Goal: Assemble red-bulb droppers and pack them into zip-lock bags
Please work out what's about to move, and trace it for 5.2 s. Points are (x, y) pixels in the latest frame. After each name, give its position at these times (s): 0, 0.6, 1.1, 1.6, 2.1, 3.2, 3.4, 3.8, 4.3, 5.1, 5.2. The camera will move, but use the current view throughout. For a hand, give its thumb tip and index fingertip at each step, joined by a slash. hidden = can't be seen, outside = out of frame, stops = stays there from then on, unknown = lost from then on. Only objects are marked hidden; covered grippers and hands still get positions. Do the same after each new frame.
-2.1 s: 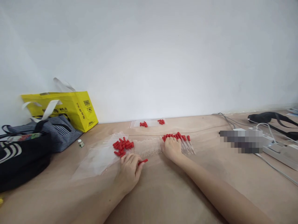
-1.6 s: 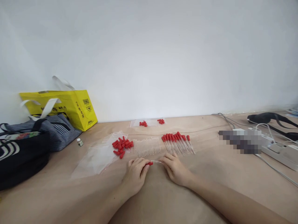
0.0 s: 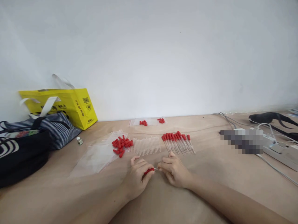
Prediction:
red rubber bulb: (149, 170) (149, 167) (159, 137) stops
glass dropper tube: (156, 169) (155, 166) hidden hidden hidden (163, 146) stops
red rubber bulb: hidden hidden hidden hidden (123, 147) (150, 162) (149, 161) (147, 165) (149, 169) (151, 170) (150, 158)
glass dropper tube: hidden hidden hidden hidden hidden (157, 161) (156, 161) (155, 164) (156, 168) (155, 170) (158, 161)
left hand: (153, 171)/(153, 174) (151, 166)/(154, 167) (127, 153)/(124, 147) (125, 149)/(122, 145) (124, 147)/(125, 144) (149, 163)/(151, 164) (150, 162)/(152, 164) (149, 164)/(151, 168) (152, 169)/(152, 173) (151, 170)/(154, 168) (147, 164)/(147, 156)
right hand: (162, 168)/(158, 172) (160, 168)/(157, 169) (164, 143)/(163, 141) (159, 141)/(161, 142) (159, 142)/(160, 143) (163, 163)/(159, 164) (162, 163)/(158, 165) (161, 165)/(157, 169) (162, 168)/(159, 173) (160, 170)/(158, 172) (163, 162)/(160, 163)

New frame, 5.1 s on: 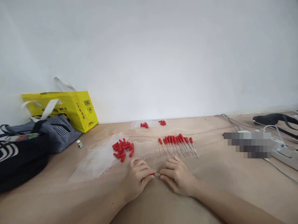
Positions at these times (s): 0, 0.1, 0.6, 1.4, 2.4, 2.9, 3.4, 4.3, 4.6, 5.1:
red rubber bulb: (153, 175) (152, 163) (162, 140) hidden hidden hidden hidden hidden hidden hidden
glass dropper tube: (157, 175) (160, 166) hidden hidden hidden hidden hidden hidden hidden hidden
red rubber bulb: hidden hidden (131, 154) (139, 157) (149, 165) (148, 168) (152, 174) (164, 140) (164, 140) hidden
glass dropper tube: hidden hidden hidden hidden (158, 164) (156, 167) (158, 172) (168, 146) (166, 146) hidden
left hand: (153, 175)/(156, 173) (149, 169)/(149, 160) (132, 156)/(132, 155) (135, 160)/(140, 157) (148, 167)/(151, 168) (151, 168)/(153, 170) (153, 175)/(156, 178) (130, 155)/(129, 147) (127, 154)/(125, 151) (126, 156)/(122, 158)
right hand: (162, 175)/(161, 177) (165, 167)/(163, 168) (165, 147)/(164, 145) (160, 145)/(162, 145) (168, 168)/(158, 165) (167, 169)/(160, 171) (168, 172)/(161, 174) (170, 148)/(167, 144) (168, 144)/(166, 145) (159, 145)/(161, 146)

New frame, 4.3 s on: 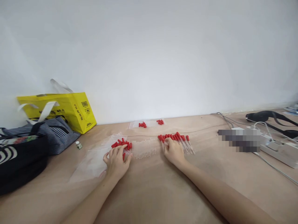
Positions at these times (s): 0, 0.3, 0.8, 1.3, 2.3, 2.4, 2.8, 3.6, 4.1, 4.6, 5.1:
red rubber bulb: hidden (122, 154) (123, 156) (139, 161) (148, 167) (149, 169) (151, 173) (151, 155) (156, 140) hidden hidden
glass dropper tube: hidden hidden hidden hidden (156, 167) (156, 168) (157, 172) (158, 159) hidden hidden hidden
left hand: (129, 154)/(128, 146) (126, 153)/(124, 151) (125, 155)/(121, 157) (139, 162)/(139, 163) (150, 167)/(152, 169) (151, 169)/(153, 172) (153, 173)/(155, 177) (144, 164)/(144, 150) (123, 155)/(123, 152) (125, 146)/(127, 142) (129, 147)/(131, 144)
right hand: (167, 146)/(165, 142) (166, 143)/(164, 143) (157, 144)/(159, 144) (156, 143)/(158, 145) (165, 168)/(159, 171) (166, 168)/(160, 172) (166, 171)/(161, 175) (162, 161)/(158, 159) (159, 144)/(159, 144) (155, 144)/(157, 146) (156, 145)/(157, 144)

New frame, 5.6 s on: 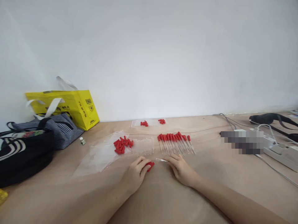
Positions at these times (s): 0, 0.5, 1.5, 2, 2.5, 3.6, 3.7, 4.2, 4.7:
red rubber bulb: (151, 164) (149, 161) (152, 164) (152, 163) (156, 140) (157, 138) stops
glass dropper tube: (162, 160) (157, 160) (157, 167) (156, 167) (163, 144) hidden hidden (159, 147) (159, 147)
red rubber bulb: (149, 168) (145, 164) (149, 169) (149, 169) (149, 165) (140, 158) (140, 159) (148, 162) (147, 166)
glass dropper tube: hidden hidden hidden hidden hidden hidden (155, 141) (156, 161) (155, 165)
left hand: (149, 165)/(153, 165) (149, 163)/(152, 163) (152, 169)/(154, 171) (153, 168)/(154, 171) (150, 167)/(148, 153) (143, 159)/(143, 160) (143, 159)/(143, 159) (150, 163)/(152, 162) (150, 165)/(151, 168)
right hand: (171, 163)/(162, 160) (164, 162)/(159, 164) (166, 168)/(160, 170) (163, 167)/(159, 171) (164, 147)/(163, 150) (154, 142)/(156, 144) (155, 141)/(157, 143) (165, 165)/(159, 165) (166, 168)/(160, 169)

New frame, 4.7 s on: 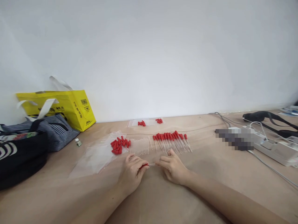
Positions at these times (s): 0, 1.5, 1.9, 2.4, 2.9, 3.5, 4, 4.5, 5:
red rubber bulb: (144, 166) (152, 137) stops
glass dropper tube: (152, 164) (154, 143) (155, 144) stops
red rubber bulb: hidden hidden hidden (128, 143) (133, 142) (142, 160) (145, 160) (143, 161) (145, 167)
glass dropper tube: hidden hidden hidden hidden (157, 151) (158, 153) (152, 158) (152, 161) (152, 166)
left hand: (148, 165)/(149, 167) (123, 152)/(122, 145) (121, 151)/(121, 149) (130, 144)/(130, 143) (133, 146)/(134, 143) (144, 161)/(145, 163) (144, 160)/(147, 161) (146, 162)/(147, 164) (147, 167)/(148, 171)
right hand: (163, 167)/(157, 168) (154, 143)/(153, 141) (153, 144)/(152, 144) (151, 142)/(153, 143) (165, 153)/(160, 153) (164, 157)/(160, 157) (160, 162)/(154, 161) (159, 165)/(154, 166) (161, 167)/(157, 170)

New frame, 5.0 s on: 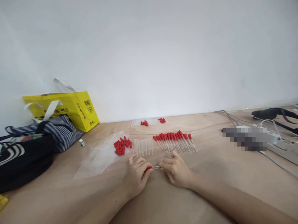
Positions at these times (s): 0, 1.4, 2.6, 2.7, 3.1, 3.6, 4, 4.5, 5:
red rubber bulb: (148, 168) (147, 165) (154, 138) (155, 136) (155, 136) hidden hidden hidden hidden
red rubber bulb: hidden hidden hidden hidden (140, 158) (142, 159) (149, 161) (147, 164) (148, 168)
glass dropper tube: hidden hidden hidden hidden hidden (163, 152) (157, 160) (155, 164) (156, 167)
left hand: (151, 168)/(152, 172) (149, 166)/(150, 165) (124, 150)/(121, 152) (124, 148)/(121, 150) (138, 159)/(137, 162) (143, 161)/(145, 162) (149, 163)/(151, 163) (150, 165)/(151, 165) (152, 168)/(153, 171)
right hand: (165, 168)/(161, 171) (160, 166)/(160, 169) (155, 143)/(157, 144) (153, 144)/(155, 145) (152, 143)/(153, 146) (170, 155)/(165, 154) (164, 163)/(157, 162) (162, 166)/(158, 168) (165, 168)/(159, 169)

